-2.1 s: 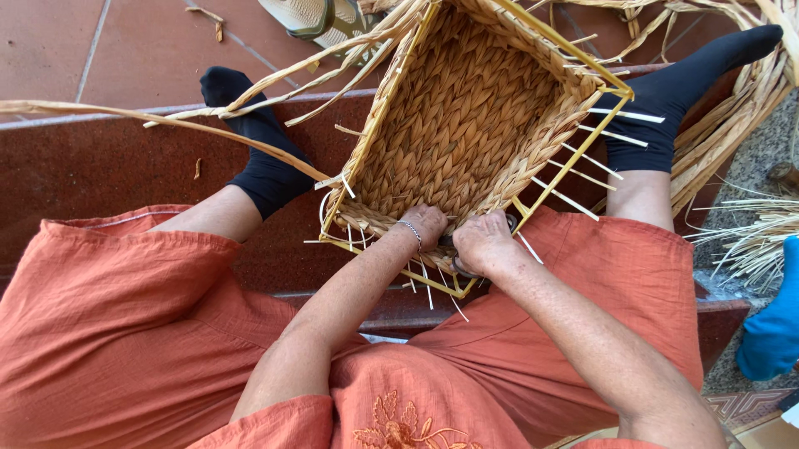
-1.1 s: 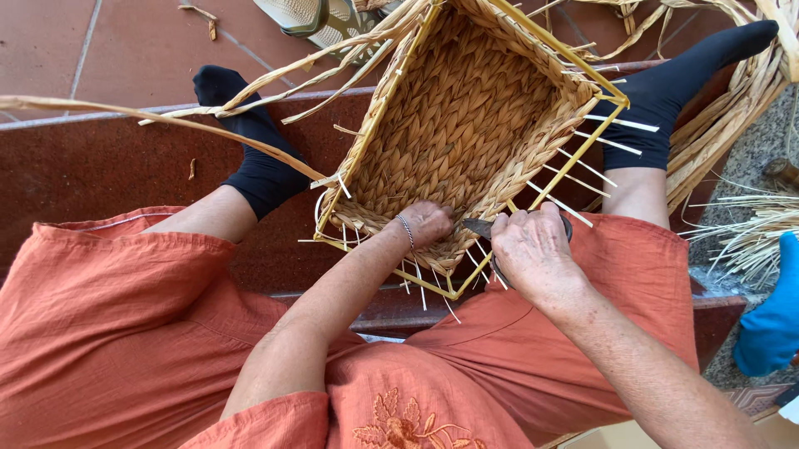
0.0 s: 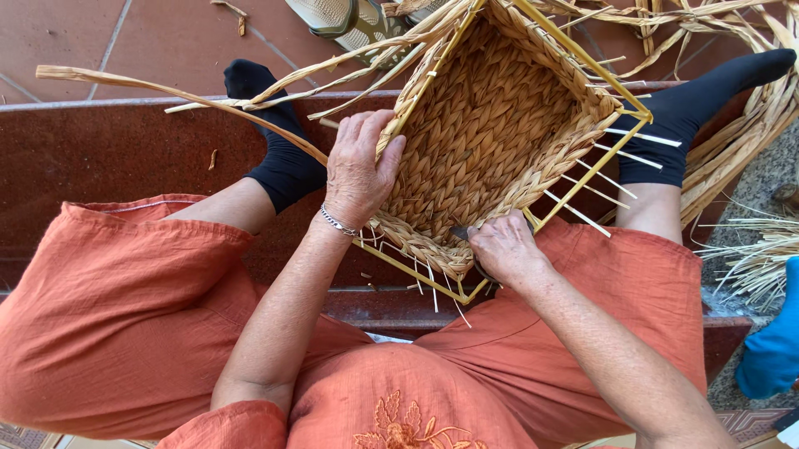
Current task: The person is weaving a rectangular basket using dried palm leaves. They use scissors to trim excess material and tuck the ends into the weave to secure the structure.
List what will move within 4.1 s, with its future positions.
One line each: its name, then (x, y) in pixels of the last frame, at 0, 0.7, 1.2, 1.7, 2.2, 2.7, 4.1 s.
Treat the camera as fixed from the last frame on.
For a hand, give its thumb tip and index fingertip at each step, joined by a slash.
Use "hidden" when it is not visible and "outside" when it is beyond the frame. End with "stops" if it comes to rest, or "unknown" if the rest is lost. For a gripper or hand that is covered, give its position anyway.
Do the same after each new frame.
rectangular woven basket with yellow frame: (484, 140) (488, 136) (476, 151) (460, 138) (674, 15) hidden (297, 254)
dark metal scissors: (467, 233) (461, 233) (486, 181) (595, 37) outside outside (532, 298)
left hand: (400, 141)/(393, 116) (398, 143)/(393, 140) (383, 236)/(374, 214) (400, 232)/(398, 208) (217, 139)/(165, 42) outside (156, 256)/(172, 242)
right hand: (481, 241)/(479, 233) (478, 244)/(482, 248) (490, 216)/(502, 185) (574, 64)/(602, 25) outside outside (506, 313)/(506, 264)

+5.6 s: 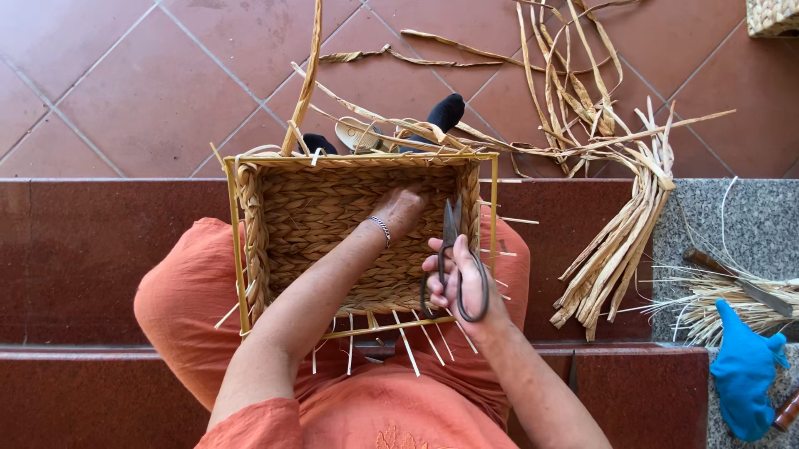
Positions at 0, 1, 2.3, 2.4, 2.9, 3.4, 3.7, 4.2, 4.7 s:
dark metal scissors: (451, 243) (432, 239) (446, 234) (452, 231) (456, 232) (456, 232) (444, 239) (448, 231) (428, 236)
left hand: (415, 214)/(422, 206) (427, 203)/(427, 202) (421, 197)/(432, 182) (445, 186)/(446, 175) (459, 179)/(457, 178) (441, 191)/(436, 187) (430, 193)/(438, 186) (407, 198)/(417, 193) (408, 193)/(416, 190)
right hand: (467, 238)/(434, 246) (446, 225)/(415, 245) (455, 224)/(428, 238) (458, 222)/(438, 238) (457, 221)/(442, 241) (456, 223)/(439, 242) (451, 227)/(426, 248) (435, 224)/(432, 241) (414, 250)/(443, 239)

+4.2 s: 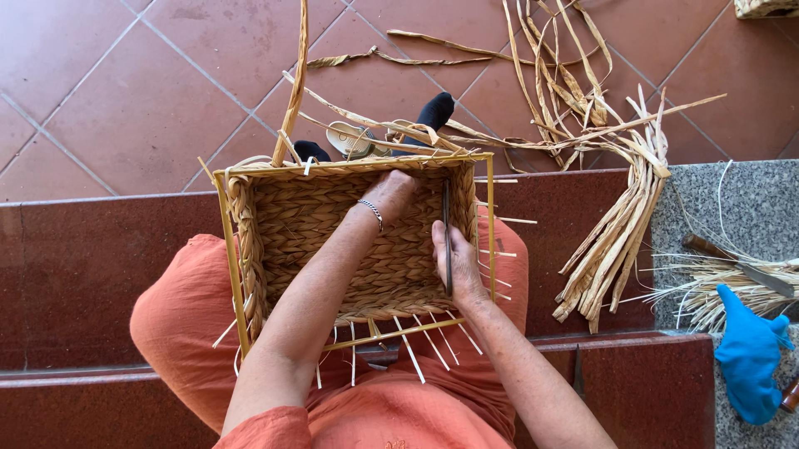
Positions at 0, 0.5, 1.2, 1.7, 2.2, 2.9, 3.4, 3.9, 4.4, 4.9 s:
rectangular woven basket with yellow frame: (355, 247) (361, 242) (369, 240) (370, 240) (372, 230) (374, 231) (380, 227) (378, 224) (371, 239) (375, 232)
dark metal scissors: (447, 231) (427, 237) (429, 229) (429, 226) (434, 222) (420, 224) (414, 203) (430, 250) (448, 255) (443, 274)
left hand: (405, 200)/(414, 194) (405, 195)/(412, 192) (410, 197)/(416, 192) (415, 199)/(422, 194) (419, 185)/(415, 186) (329, 168)/(331, 172) (336, 162)/(338, 164) (336, 161)/(340, 173) (409, 278)/(411, 276) (411, 282)/(414, 276)
right hand: (434, 225)/(432, 241) (414, 252)/(442, 240) (416, 250)/(445, 232) (416, 243)/(444, 227) (428, 232)/(444, 232) (401, 236)/(415, 214) (394, 217)/(406, 193) (411, 261)/(423, 237) (447, 295)/(447, 238) (457, 279)/(446, 264)

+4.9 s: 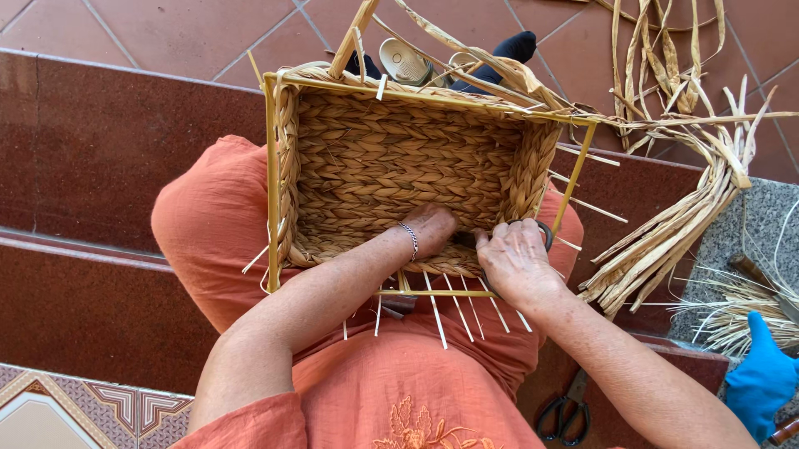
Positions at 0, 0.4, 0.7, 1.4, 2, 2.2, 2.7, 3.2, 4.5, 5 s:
rectangular woven basket with yellow frame: (412, 177) (415, 171) (421, 173) (428, 163) (418, 171) (420, 168) (394, 192) (340, 238) (367, 211) (363, 201)
dark metal scissors: (481, 239) (480, 239) (472, 235) (467, 235) (431, 252) (435, 246) (429, 272) (372, 278) (379, 284) (374, 278)
short dried leaf offcut: hidden hidden hidden (443, 156) (194, 101) (124, 85) stops
left hand: (438, 239)/(442, 233) (448, 246)/(449, 235) (446, 238)/(449, 230) (422, 167)/(426, 161) (275, 134)/(288, 130) (280, 125)/(295, 133) (281, 255)/(216, 149) (217, 341)/(140, 238) (319, 265)/(321, 252) (317, 268)/(319, 245)
right hand: (496, 249)/(486, 230) (493, 245)/(485, 228) (491, 242)/(478, 223) (477, 255)/(470, 220) (436, 267)/(422, 231) (440, 262)/(426, 227) (435, 294)/(428, 251) (385, 305)/(361, 250) (384, 318)/(372, 262) (380, 311)/(369, 258)

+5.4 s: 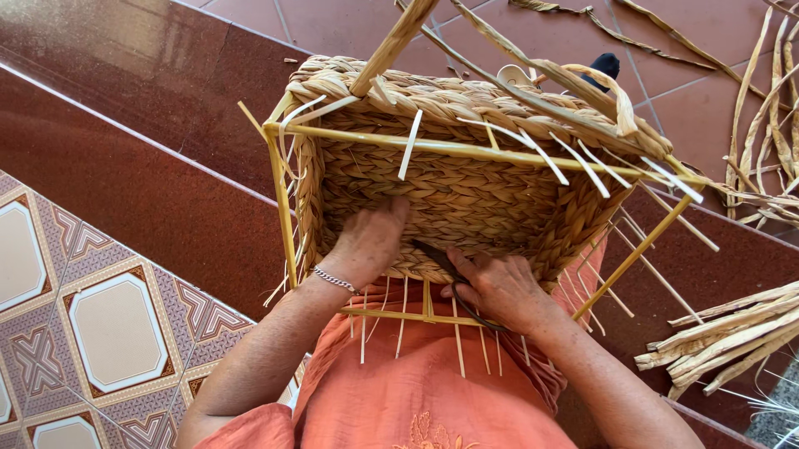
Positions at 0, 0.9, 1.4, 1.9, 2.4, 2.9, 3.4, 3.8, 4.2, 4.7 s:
rectangular woven basket with yellow frame: (456, 190) (450, 185) (453, 186) (464, 170) (466, 170) (475, 180) (482, 177) (484, 174) (484, 168) (490, 172)
dark metal scissors: (449, 266) (447, 268) (453, 260) (467, 243) (419, 214) (409, 214) (407, 220) (404, 222) (411, 215) (411, 216)
left hand: (380, 227)/(392, 211) (377, 249)/(382, 244) (394, 259)/(392, 261) (422, 278)/(395, 265) (418, 273)/(399, 264) (315, 165)/(344, 152) (320, 160)/(361, 169) (324, 161)/(362, 168) (327, 162)/(364, 150) (332, 166)/(368, 163)
right hand: (448, 292)/(453, 248) (442, 300)/(444, 248) (446, 289)/(452, 240) (453, 261)/(461, 223) (403, 231)/(410, 186) (401, 248)/(409, 197) (407, 246)/(408, 201) (403, 248)/(407, 203) (413, 245)/(415, 200) (410, 244)/(415, 199)

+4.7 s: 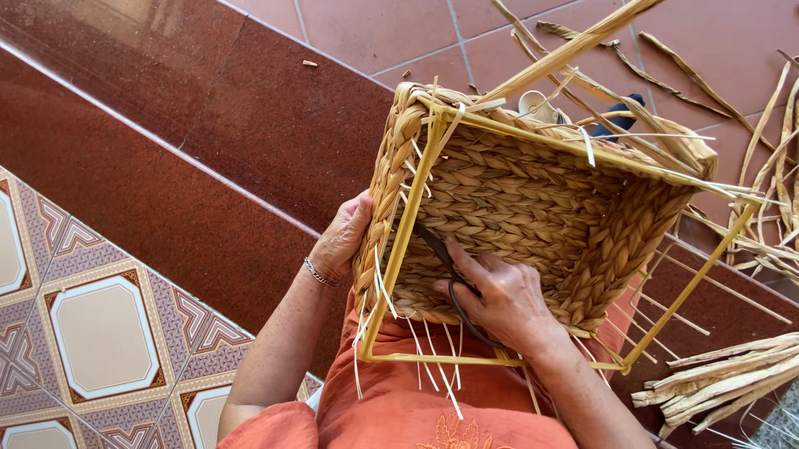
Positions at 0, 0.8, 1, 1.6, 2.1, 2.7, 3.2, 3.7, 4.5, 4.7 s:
dark metal scissors: (446, 257) (429, 251) (432, 252) (438, 252) (441, 263) (434, 255) (461, 254) (473, 248) (448, 237) (447, 240)
right hand: (443, 286)/(452, 240) (439, 269)/(445, 225) (421, 265)/(434, 229) (433, 275)/(444, 229) (433, 283)/(442, 241) (421, 265)/(433, 233) (449, 274)/(460, 224) (472, 282)/(474, 228) (449, 260)/(449, 217) (445, 262)/(450, 217)

